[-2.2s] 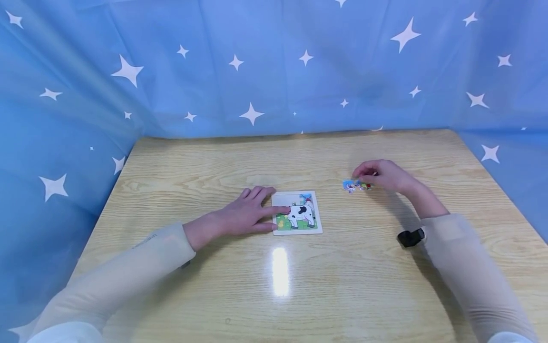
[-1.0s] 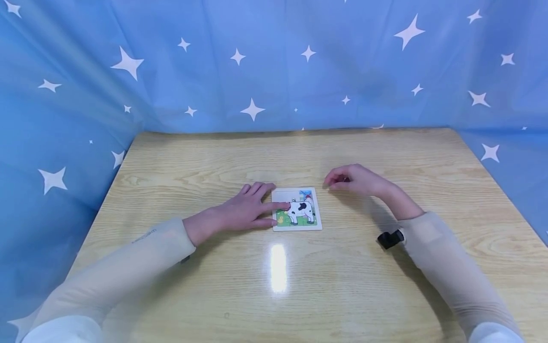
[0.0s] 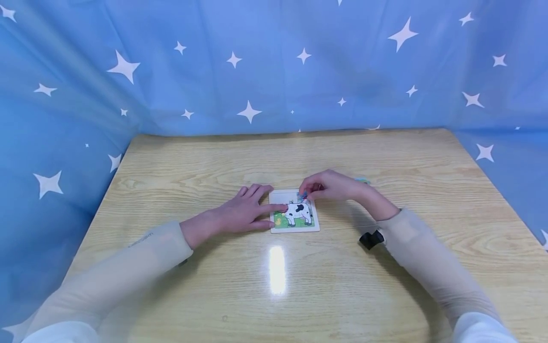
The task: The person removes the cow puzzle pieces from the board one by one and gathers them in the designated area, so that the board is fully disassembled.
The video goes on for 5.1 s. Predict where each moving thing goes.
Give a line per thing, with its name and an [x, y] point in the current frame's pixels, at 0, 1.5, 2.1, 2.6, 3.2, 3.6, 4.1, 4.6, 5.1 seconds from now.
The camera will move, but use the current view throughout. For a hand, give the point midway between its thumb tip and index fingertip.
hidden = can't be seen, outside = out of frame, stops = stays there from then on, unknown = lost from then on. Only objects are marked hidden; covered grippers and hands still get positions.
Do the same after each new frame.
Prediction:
blue sky corner puzzle piece: [303, 196] [304, 196] [305, 196] [304, 195] [306, 196] [310, 196] [325, 191] [345, 184] [362, 180]
right hand: [311, 198] [308, 204] [309, 203] [309, 203] [309, 201] [316, 197] [329, 194] [351, 183] [369, 176]

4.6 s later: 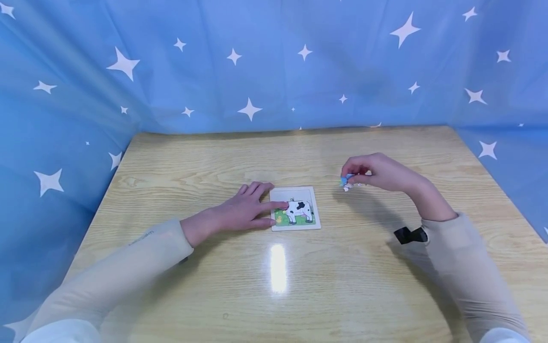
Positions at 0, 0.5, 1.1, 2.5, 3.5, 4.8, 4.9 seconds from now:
blue sky corner puzzle piece: [346, 182] [363, 178] [375, 178] [378, 180] [380, 181] hidden hidden
right hand: [352, 181] [370, 173] [383, 172] [386, 175] [386, 176] [356, 186] [354, 187]

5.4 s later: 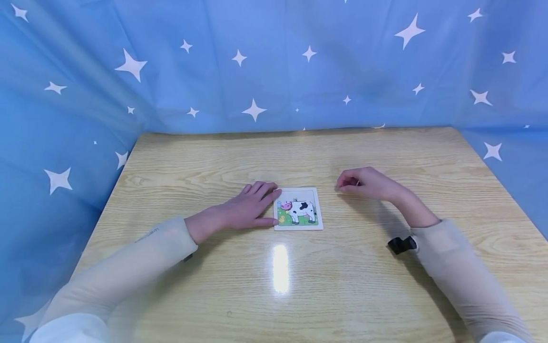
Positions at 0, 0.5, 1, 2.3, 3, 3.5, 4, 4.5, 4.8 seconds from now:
right hand: [346, 190] [334, 194] [322, 198] [299, 207] [296, 207] stops

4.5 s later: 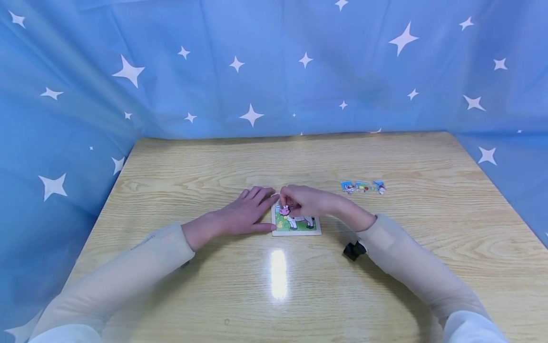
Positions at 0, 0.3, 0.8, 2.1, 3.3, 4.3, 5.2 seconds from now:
pink cow face puzzle piece: [283, 211] [284, 212] [286, 216] [310, 202] [341, 200] [352, 197] [354, 196]
right hand: [294, 211] [293, 213] [297, 219] [320, 201] [350, 196] [361, 193] [363, 194]

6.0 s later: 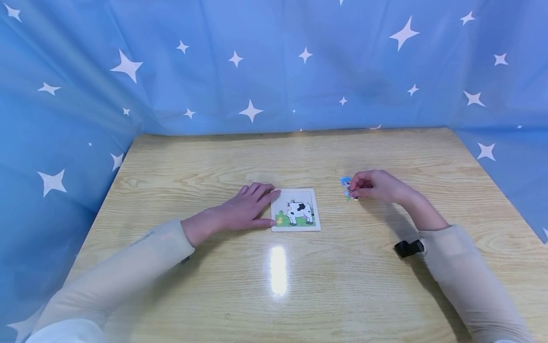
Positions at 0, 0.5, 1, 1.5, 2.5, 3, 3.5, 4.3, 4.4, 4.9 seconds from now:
right hand: [360, 193] [347, 197] [333, 202] [323, 202] [306, 206] [303, 207] stops

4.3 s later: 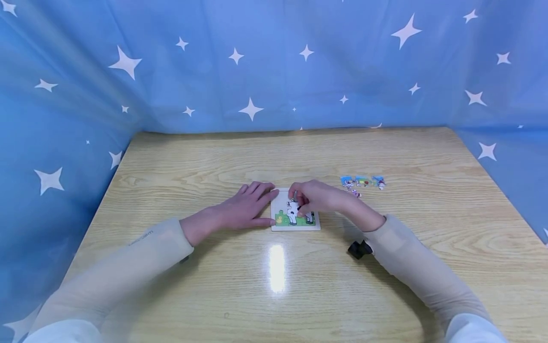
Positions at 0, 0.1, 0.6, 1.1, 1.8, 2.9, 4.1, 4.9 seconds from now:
white cow body puzzle piece: [293, 207] [293, 206] [293, 206] [294, 205] [294, 206] [320, 202] [352, 195] [368, 193]
right hand: [300, 207] [300, 207] [300, 207] [300, 208] [302, 205] [326, 199] [358, 191] [375, 186]

